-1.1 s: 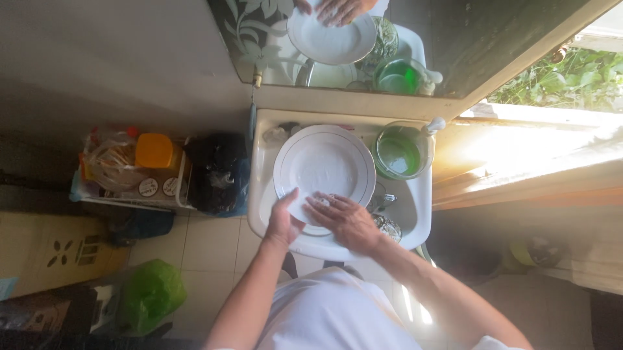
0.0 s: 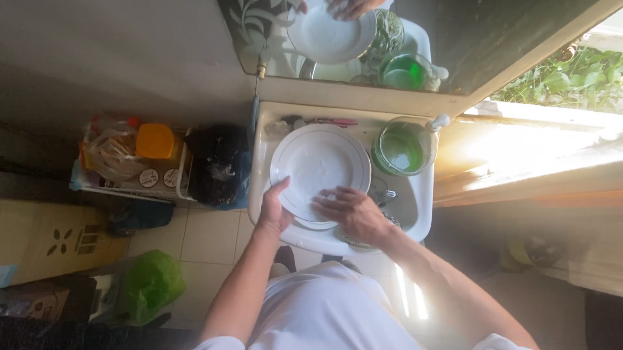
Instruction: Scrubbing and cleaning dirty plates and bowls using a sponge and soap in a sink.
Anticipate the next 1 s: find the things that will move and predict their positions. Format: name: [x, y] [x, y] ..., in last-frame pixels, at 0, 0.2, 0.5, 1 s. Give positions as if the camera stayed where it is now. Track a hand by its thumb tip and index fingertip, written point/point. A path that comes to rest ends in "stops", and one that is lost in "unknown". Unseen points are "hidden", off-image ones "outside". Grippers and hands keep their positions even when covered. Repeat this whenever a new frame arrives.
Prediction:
white plate with thin rim lines: [320, 172] [323, 171] [328, 180] [330, 191]
small soapy sponge: [327, 198] [320, 196] [309, 192] [331, 166]
right hand: [342, 220]/[314, 203] [330, 220]/[312, 198] [318, 221]/[306, 201] [333, 181]/[328, 173]

